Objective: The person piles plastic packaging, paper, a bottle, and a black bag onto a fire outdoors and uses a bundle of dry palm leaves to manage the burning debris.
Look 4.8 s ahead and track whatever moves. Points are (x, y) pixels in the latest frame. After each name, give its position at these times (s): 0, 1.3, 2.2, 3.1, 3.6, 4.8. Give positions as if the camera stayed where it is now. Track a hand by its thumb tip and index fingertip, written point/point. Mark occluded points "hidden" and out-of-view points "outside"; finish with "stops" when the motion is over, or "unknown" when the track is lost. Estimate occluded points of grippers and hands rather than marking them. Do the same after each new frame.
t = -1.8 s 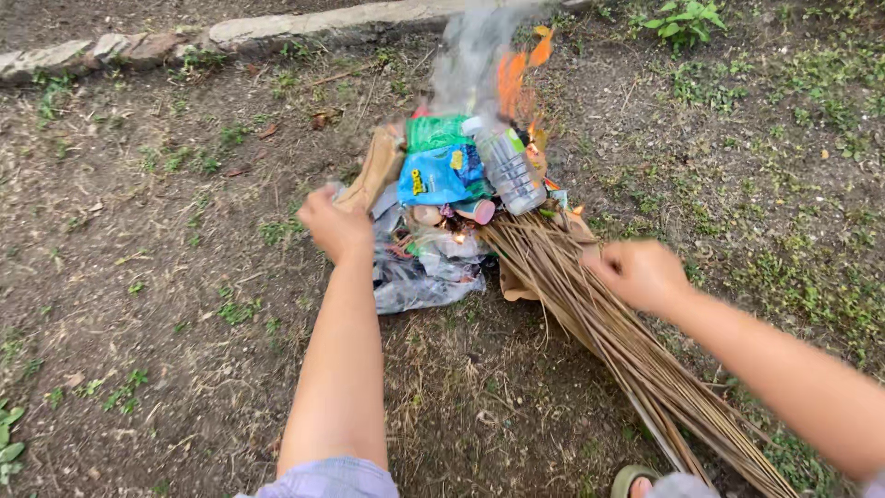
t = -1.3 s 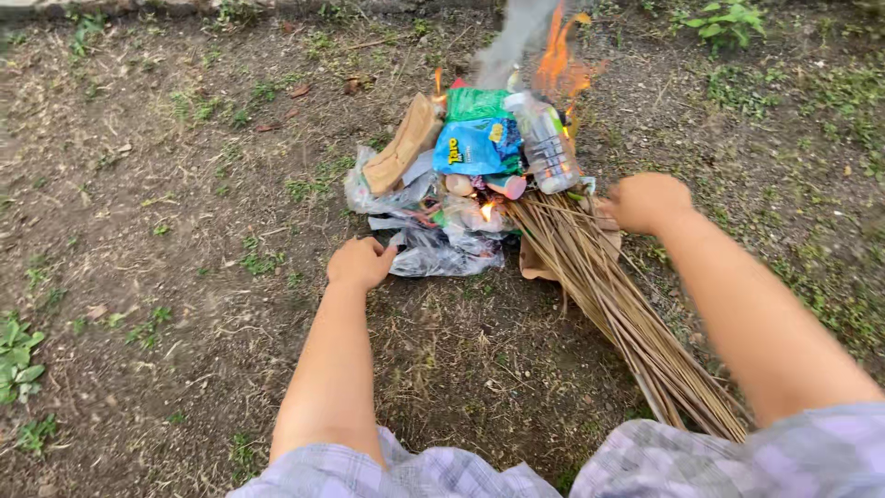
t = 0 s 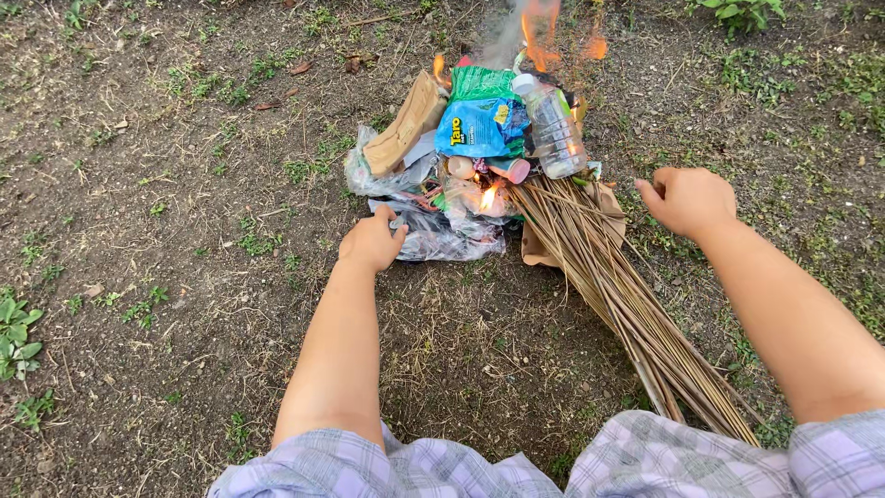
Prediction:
left hand: (406, 230)/(389, 217) (417, 237)/(407, 236) (416, 241)/(412, 219) (431, 229)/(422, 210) (375, 221)/(356, 202) (395, 223)/(385, 228)
right hand: (640, 186)/(661, 200) (604, 191)/(621, 196) (584, 194)/(584, 189) (551, 197)/(570, 193) (556, 195)/(573, 197) (544, 229)/(555, 229)

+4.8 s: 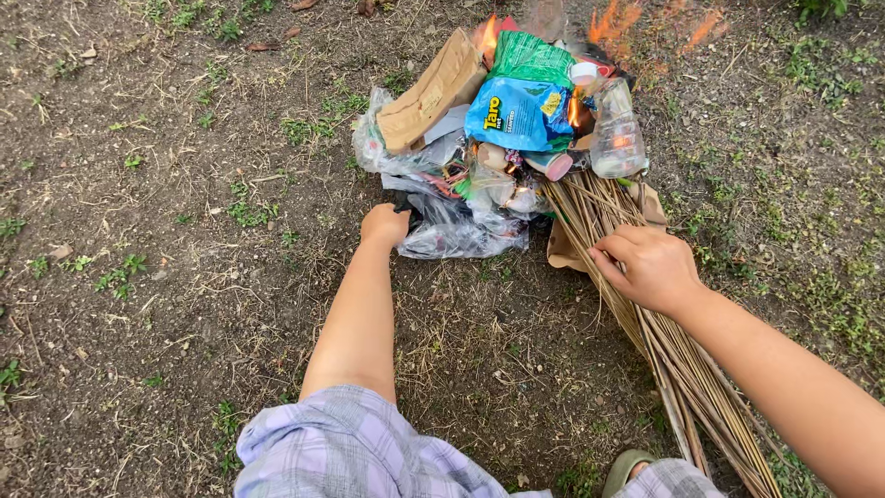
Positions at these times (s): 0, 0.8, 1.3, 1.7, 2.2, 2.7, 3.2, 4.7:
black plastic bag: (411, 212) (458, 253) (494, 243) (529, 238) (588, 180) (701, 77) (690, 20) (691, 205)
red-bordered card with cartoon drawing: hidden hidden hidden hidden (568, 236) (625, 141) (615, 79) (506, 152)
crumpled grey translucent plastic bag: (462, 232) (491, 231) (508, 203) (503, 219) (496, 241) stops
left hand: (409, 211)/(397, 214) (466, 223)/(454, 221) (481, 194)/(478, 192) (521, 181)/(519, 191) (445, 124)/(455, 134) (399, 191)/(398, 196) (372, 205)/(373, 213) (452, 142)/(450, 150)
right hand: (593, 253)/(605, 253) (573, 264)/(583, 261) (563, 267)/(562, 237) (540, 301)/(555, 200) (612, 225)/(632, 219) (691, 128)/(696, 118) (676, 67)/(694, 61) (706, 180)/(732, 174)

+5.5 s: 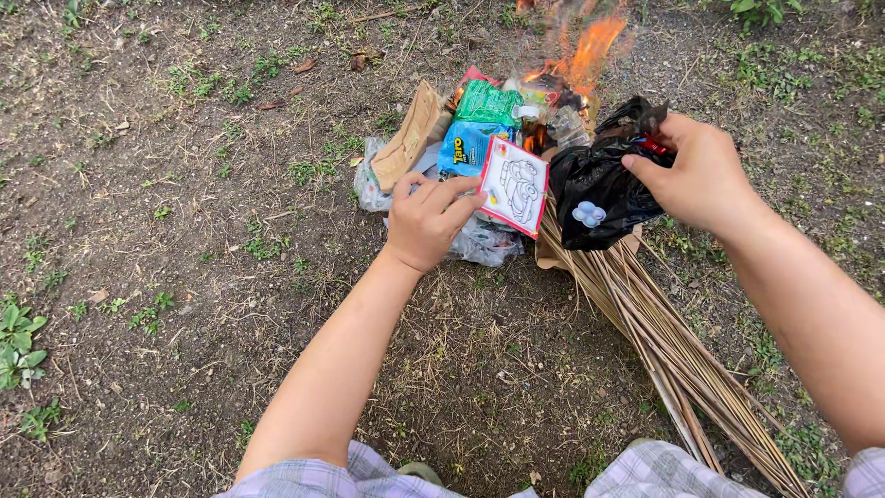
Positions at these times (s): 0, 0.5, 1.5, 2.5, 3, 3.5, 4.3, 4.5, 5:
black plastic bag: (606, 183) (597, 180) (555, 134) stops
red-bordered card with cartoon drawing: (513, 185) (507, 194) (470, 194) (532, 89) (529, 106) stops
left hand: (472, 206)/(480, 198) (467, 209)/(472, 205) (434, 206)/(439, 200) (467, 124)/(489, 102) (465, 205)/(462, 199) (428, 252)/(444, 232) (469, 247)/(443, 232) (463, 248)/(441, 225) (453, 252)/(437, 218)
right hand: (627, 163)/(626, 132) (621, 159)/(634, 147) (563, 212)/(578, 215) (591, 333)/(591, 319) (630, 170)/(626, 156) (603, 240)/(622, 248) (566, 255)/(571, 204) stops

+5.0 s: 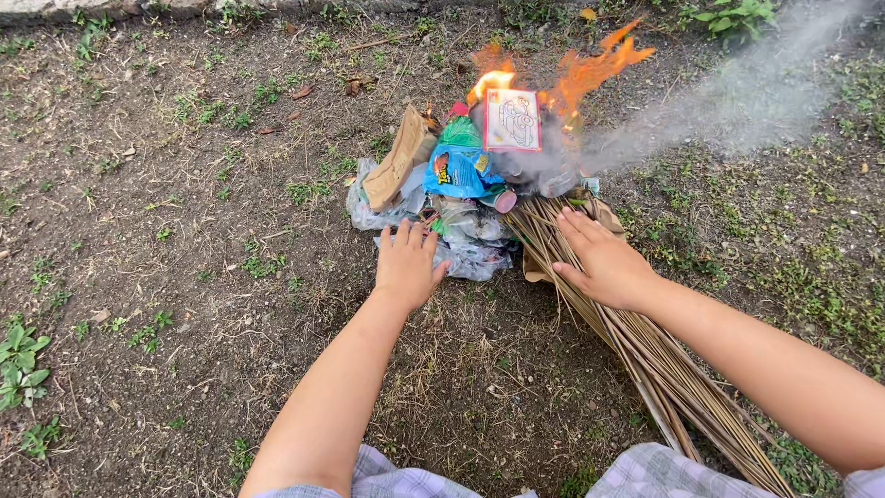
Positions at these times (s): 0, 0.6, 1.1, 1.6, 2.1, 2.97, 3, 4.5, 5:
green wrapper with red edge: hidden hidden hidden hidden hidden hidden hidden (568, 189) (612, 165)
left hand: (446, 263)/(430, 230) (442, 265)/(428, 231) (442, 266)/(427, 232) (432, 269)/(415, 239) (408, 276)/(420, 252) (411, 270)/(409, 263) (411, 270)/(408, 263) (390, 337)/(392, 326) (411, 304)/(414, 289)
right hand: (557, 266)/(563, 214) (557, 272)/(558, 223) (556, 276)/(554, 224) (558, 279)/(554, 228) (562, 278)/(559, 232) (620, 245)/(620, 237) (627, 241)/(626, 235) (586, 181)/(580, 172) (640, 154)/(642, 149)

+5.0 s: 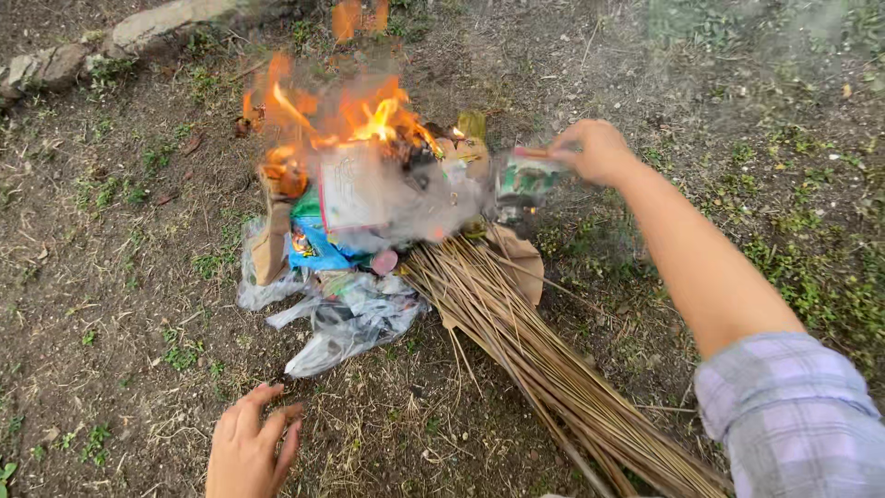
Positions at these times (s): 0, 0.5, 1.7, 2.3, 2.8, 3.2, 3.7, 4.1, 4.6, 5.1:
small teal and white wrapper: (499, 217) (499, 217) (499, 217) (502, 202) (518, 177) (376, 188) hidden hidden hidden hidden
left hand: (295, 426)/(294, 409) (306, 437)/(303, 424) (342, 442)/(342, 432) (345, 446)/(347, 440) (327, 451)/(328, 442) (317, 470)/(314, 462) (314, 453)/(310, 447) (301, 419)/(302, 414) (260, 314)/(253, 308) (274, 287)/(262, 281)
right hand: (554, 160)/(556, 152) (574, 183)/(580, 164) (578, 209)/(581, 205) (515, 198)/(508, 191) (548, 152)/(550, 144) (428, 142)/(431, 132) (496, 243)/(520, 241) (495, 311)/(518, 325) outside outside

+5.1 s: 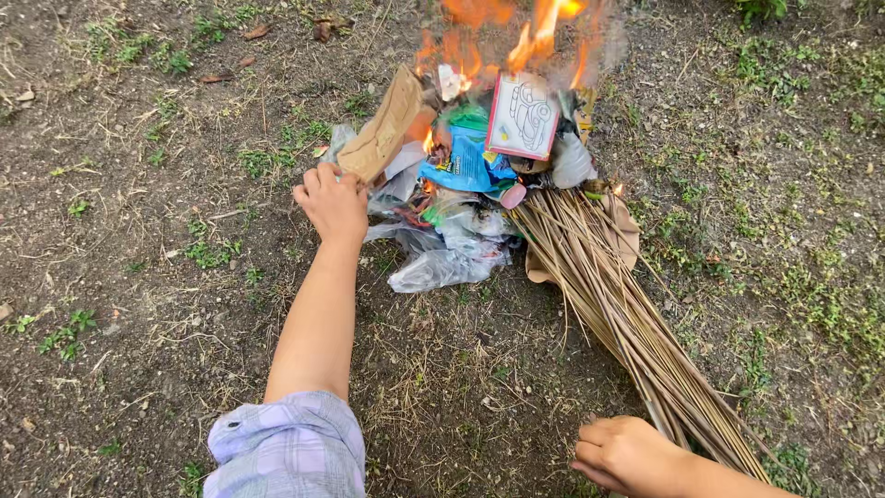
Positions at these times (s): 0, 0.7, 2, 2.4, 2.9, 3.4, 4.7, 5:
brown paper bag: (383, 127) (410, 72) (530, 83) stops
clear plastic bag with white paper inside: (376, 180) (376, 180) (376, 180) (376, 180) (380, 162) (385, 162) (376, 154) (373, 155)
left hand: (365, 196)/(355, 185) (366, 151)/(359, 146) (298, 178)/(284, 164) (340, 207)/(310, 209) (375, 210)/(371, 197) (401, 220)/(406, 209) (356, 184)/(350, 183) (344, 176)/(342, 180)
right hand: (580, 471)/(596, 462) (579, 473)/(599, 465) (584, 493)/(600, 482) outside/(571, 492) (569, 495)/(572, 484) outside/(566, 487) (539, 473)/(536, 462) (539, 481)/(536, 468)

